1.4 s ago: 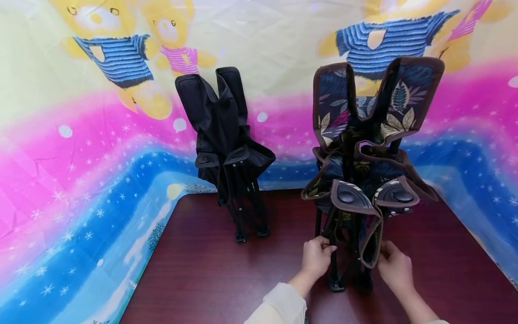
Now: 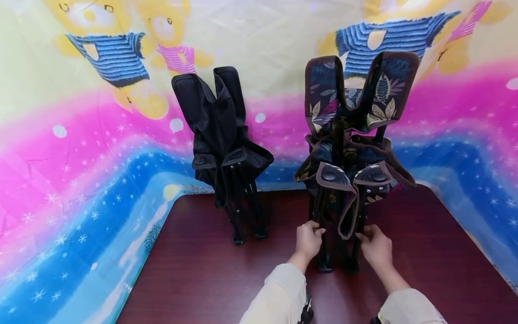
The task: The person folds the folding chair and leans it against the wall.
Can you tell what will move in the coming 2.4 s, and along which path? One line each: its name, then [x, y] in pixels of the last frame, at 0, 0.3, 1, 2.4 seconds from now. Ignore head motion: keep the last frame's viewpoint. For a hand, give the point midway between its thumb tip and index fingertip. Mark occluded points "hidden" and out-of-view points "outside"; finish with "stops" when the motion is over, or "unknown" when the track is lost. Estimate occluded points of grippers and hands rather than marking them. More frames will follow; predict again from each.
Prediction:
leaf-patterned folding chair: [351, 159] [348, 155] [345, 150] [335, 144]
left hand: [327, 229] [324, 223] [322, 217] [321, 211]
right hand: [364, 232] [361, 228] [359, 221] [355, 212]

